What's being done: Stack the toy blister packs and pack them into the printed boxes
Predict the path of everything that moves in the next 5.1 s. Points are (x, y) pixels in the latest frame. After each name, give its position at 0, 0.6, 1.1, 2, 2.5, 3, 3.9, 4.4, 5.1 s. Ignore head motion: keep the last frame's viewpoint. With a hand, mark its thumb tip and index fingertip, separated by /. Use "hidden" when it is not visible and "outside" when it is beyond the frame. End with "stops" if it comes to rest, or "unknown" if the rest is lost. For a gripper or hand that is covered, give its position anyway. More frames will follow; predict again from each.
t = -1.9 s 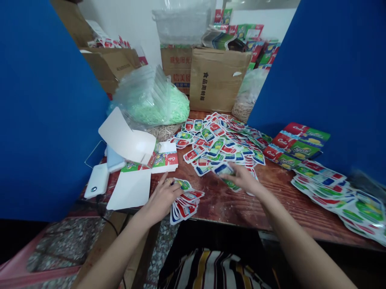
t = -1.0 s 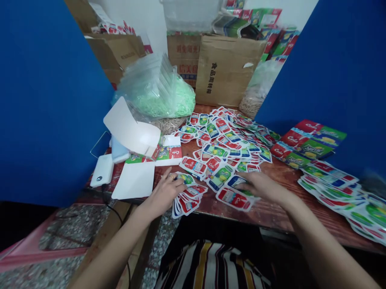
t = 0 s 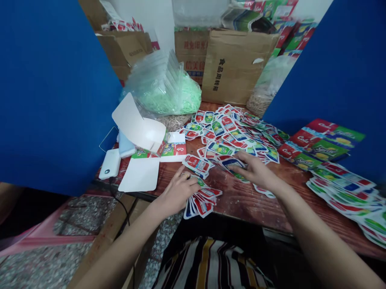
small bunch of toy blister packs: hidden hidden hidden (223, 169) (235, 185) (236, 185) (238, 185) (232, 184) (212, 170)
red and green toy blister pack: (264, 189) (264, 189) (264, 189) (264, 189) (264, 189) (273, 177) (277, 187) hidden hidden
left hand: (188, 191)/(200, 190) (190, 192)/(200, 181) (185, 192)/(199, 174) (186, 193)/(202, 193) (189, 192)/(202, 193) (190, 194)/(204, 194) (190, 194)/(204, 195) (193, 194)/(204, 195) (197, 190)/(207, 193)
right hand: (230, 167)/(233, 166) (210, 166)/(208, 170) (206, 164)/(205, 162) (226, 168)/(229, 166) (243, 184)/(247, 186) (261, 179)/(262, 180) (258, 182)/(255, 178) (234, 186)/(246, 180) (224, 174)/(228, 168)

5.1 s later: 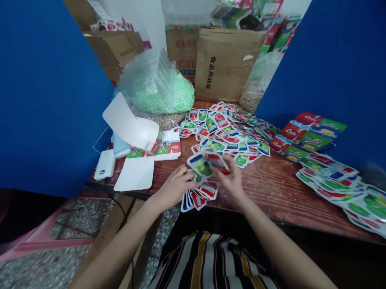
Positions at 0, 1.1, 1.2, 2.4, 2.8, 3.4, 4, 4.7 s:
left hand: (190, 185)/(200, 187) (190, 185)/(199, 186) (190, 185)/(197, 187) (187, 185)/(191, 188) stops
right hand: (215, 167)/(219, 162) (214, 192)/(208, 182) (216, 183)/(209, 173) (239, 179)/(230, 167) (240, 181)/(237, 179) (246, 195)/(231, 178) (230, 193)/(223, 183) (235, 198)/(224, 181)

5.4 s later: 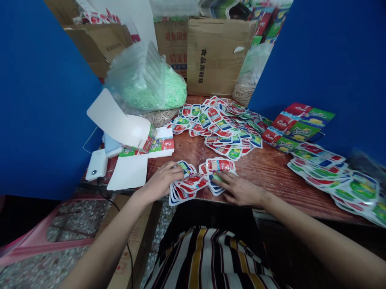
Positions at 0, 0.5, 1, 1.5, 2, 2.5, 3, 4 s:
thick stack of red and green toy blister packs: (186, 184) (185, 184) (186, 184) (189, 178) (197, 176) (200, 168) (200, 166) (201, 170)
small bunch of toy blister packs: (219, 173) (216, 169) (219, 158) hidden hidden hidden hidden hidden
left hand: (181, 184)/(183, 185) (180, 184)/(181, 185) (181, 183)/(182, 183) (187, 174)/(190, 160) (187, 166)/(195, 161) (191, 166)/(194, 159) (194, 168)/(195, 151) (199, 185)/(187, 162)
right hand: (224, 194)/(212, 181) (224, 184)/(209, 176) (221, 167)/(214, 153) (201, 178)/(195, 168) (186, 197)/(211, 158) (203, 179)/(221, 155) (202, 174)/(221, 152) (205, 185)/(211, 158)

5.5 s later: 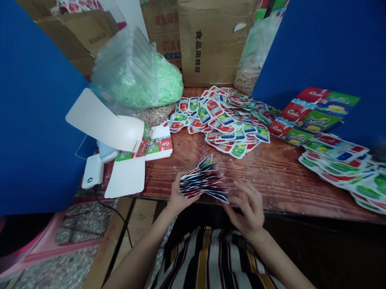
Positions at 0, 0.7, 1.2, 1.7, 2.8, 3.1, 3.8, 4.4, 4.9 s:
thick stack of red and green toy blister packs: (203, 181) (202, 183) (202, 183) (203, 186) (205, 187) (205, 186) (204, 184) (202, 170) (200, 182)
left hand: (201, 193)/(190, 174) (201, 194)/(191, 174) (203, 195)/(192, 175) (202, 196)/(192, 174) (202, 198)/(193, 174) (203, 200)/(193, 174) (203, 196)/(193, 175) (201, 186)/(193, 166) (197, 179)/(198, 176)
right hand: (228, 200)/(230, 201) (215, 198)/(220, 179) (218, 199)/(219, 191) (217, 200)/(217, 193) (212, 198)/(220, 180) (212, 198)/(219, 183) (210, 194)/(221, 152) (208, 187)/(209, 159) unknown

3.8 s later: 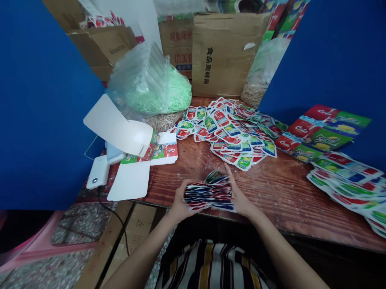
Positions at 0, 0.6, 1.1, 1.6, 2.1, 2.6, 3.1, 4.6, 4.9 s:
thick stack of red and green toy blister packs: (209, 194) (208, 180) (205, 192) (203, 197) (202, 203) (208, 184) (210, 182) (166, 189) (145, 197)
left hand: (207, 208)/(199, 184) (206, 197)/(198, 175) (202, 189)/(203, 186) (198, 192)/(202, 190) unknown
right hand: (215, 205)/(228, 163) (213, 198)/(215, 169) unknown

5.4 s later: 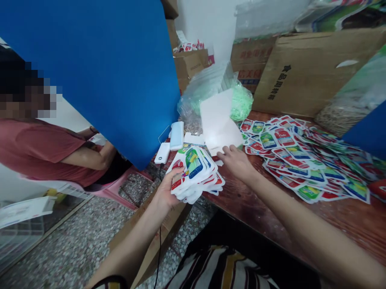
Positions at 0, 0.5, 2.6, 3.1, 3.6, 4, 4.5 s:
thick stack of red and green toy blister packs: (195, 173) (210, 173) (252, 182) (252, 181) (255, 185) stops
open printed box with white lid: (221, 128) (268, 169) (264, 168) (264, 167) (261, 170) stops
left hand: (186, 169)/(193, 168) (198, 167)/(205, 167) unknown
right hand: (225, 159)/(221, 158) (241, 188)/(237, 189) (258, 182)/(270, 176) (258, 189)/(259, 189) (244, 192)/(235, 178) (243, 193)/(234, 178) (244, 190)/(236, 179)

